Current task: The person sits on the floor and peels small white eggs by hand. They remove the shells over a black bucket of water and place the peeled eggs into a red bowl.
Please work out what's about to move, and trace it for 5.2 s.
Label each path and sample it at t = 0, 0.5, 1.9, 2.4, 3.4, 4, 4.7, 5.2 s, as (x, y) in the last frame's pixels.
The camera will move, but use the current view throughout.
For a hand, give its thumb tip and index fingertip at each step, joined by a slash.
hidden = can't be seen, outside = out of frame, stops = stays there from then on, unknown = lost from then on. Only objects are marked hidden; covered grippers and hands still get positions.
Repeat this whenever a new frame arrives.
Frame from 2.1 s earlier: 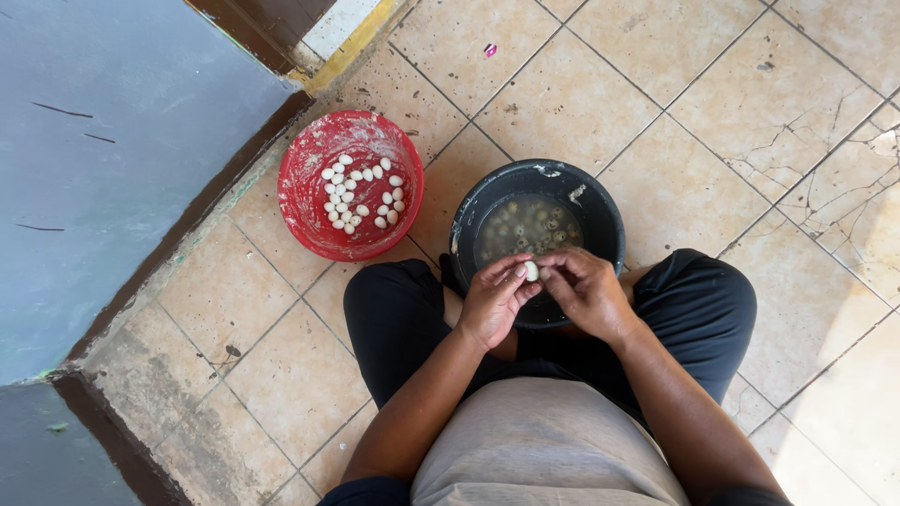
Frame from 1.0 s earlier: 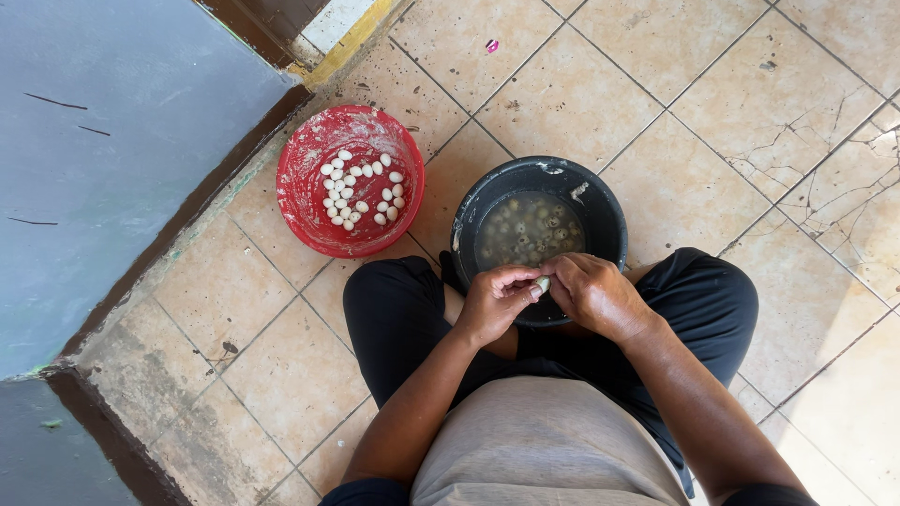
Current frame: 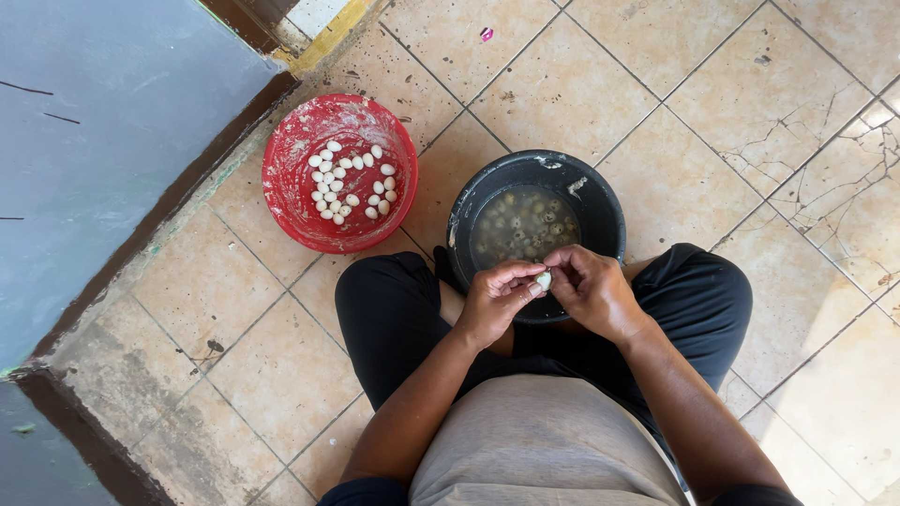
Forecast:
small white egg: (543, 280) (531, 267) (531, 267) (525, 272) (530, 273) (522, 268) stops
left hand: (537, 286)/(544, 267) (523, 273)/(533, 257) (528, 278)/(530, 255) (528, 280)/(533, 255) (530, 284)/(535, 262) (520, 274)/(517, 261) (517, 266)/(529, 262) (527, 275)/(527, 259)
right hand: (552, 271)/(550, 262) (552, 272)/(547, 264) (543, 278)/(546, 266) (558, 263)/(554, 251) (546, 267)/(541, 264) (534, 271)/(532, 261) (545, 272)/(537, 266) (557, 260)/(549, 255)

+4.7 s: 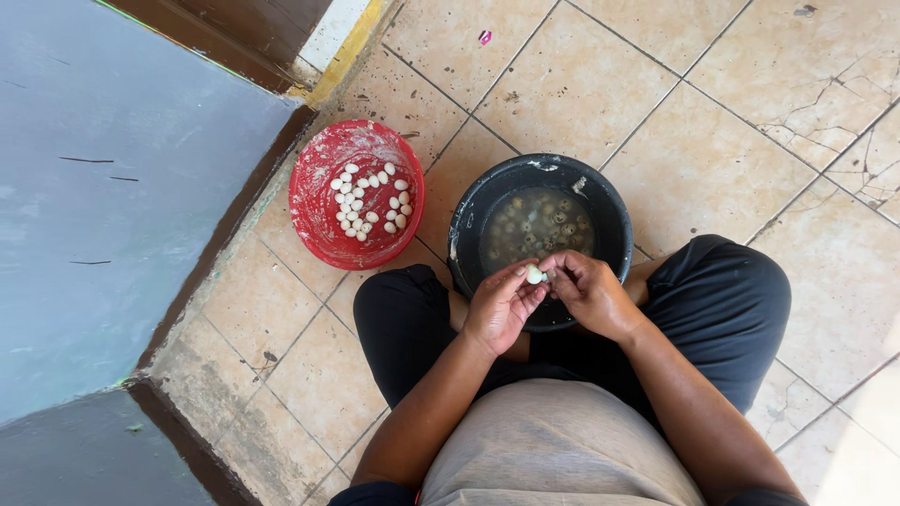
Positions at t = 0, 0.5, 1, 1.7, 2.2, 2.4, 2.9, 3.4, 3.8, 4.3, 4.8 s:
small white egg: (534, 274) (532, 272) (531, 276) (539, 285) (524, 283) (529, 284) (530, 289) (543, 290) (533, 295) (535, 292) (483, 270)
left hand: (523, 268)/(537, 263) (535, 277)/(537, 260) (536, 285)/(535, 263) (542, 297)/(543, 270) (539, 295)/(534, 273) (538, 297)/(536, 273) (543, 300)/(538, 278) (544, 302)/(549, 274) (543, 304)/(538, 288) (540, 304)/(539, 283) (481, 271)/(490, 255)
right hand: (551, 274)/(543, 268) (565, 260)/(557, 256) (546, 283)/(543, 270) (550, 273)/(549, 265) (531, 285)/(527, 277) (536, 277)/(534, 270) (536, 294)/(537, 283) (567, 272)/(561, 268) (541, 296)/(538, 286) (548, 286)/(547, 279) (569, 271)/(565, 266)

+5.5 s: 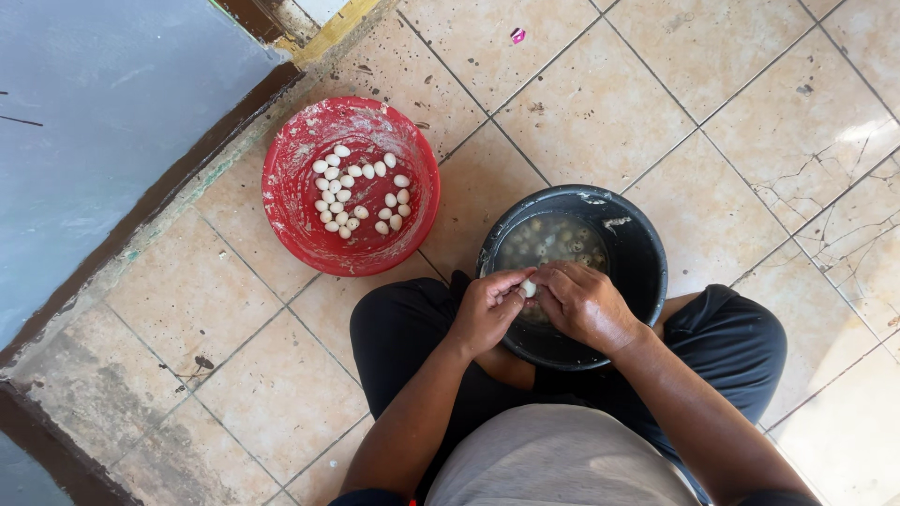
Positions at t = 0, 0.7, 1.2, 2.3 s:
small white egg: (527, 288) (528, 287) (405, 218) hidden
left hand: (524, 291)/(536, 271) (526, 291)/(537, 274) (410, 227)/(398, 207) (541, 271)/(536, 260)
right hand: (538, 290)/(537, 277) (537, 287)/(542, 278) (566, 282)/(557, 269) (601, 255)/(591, 250)

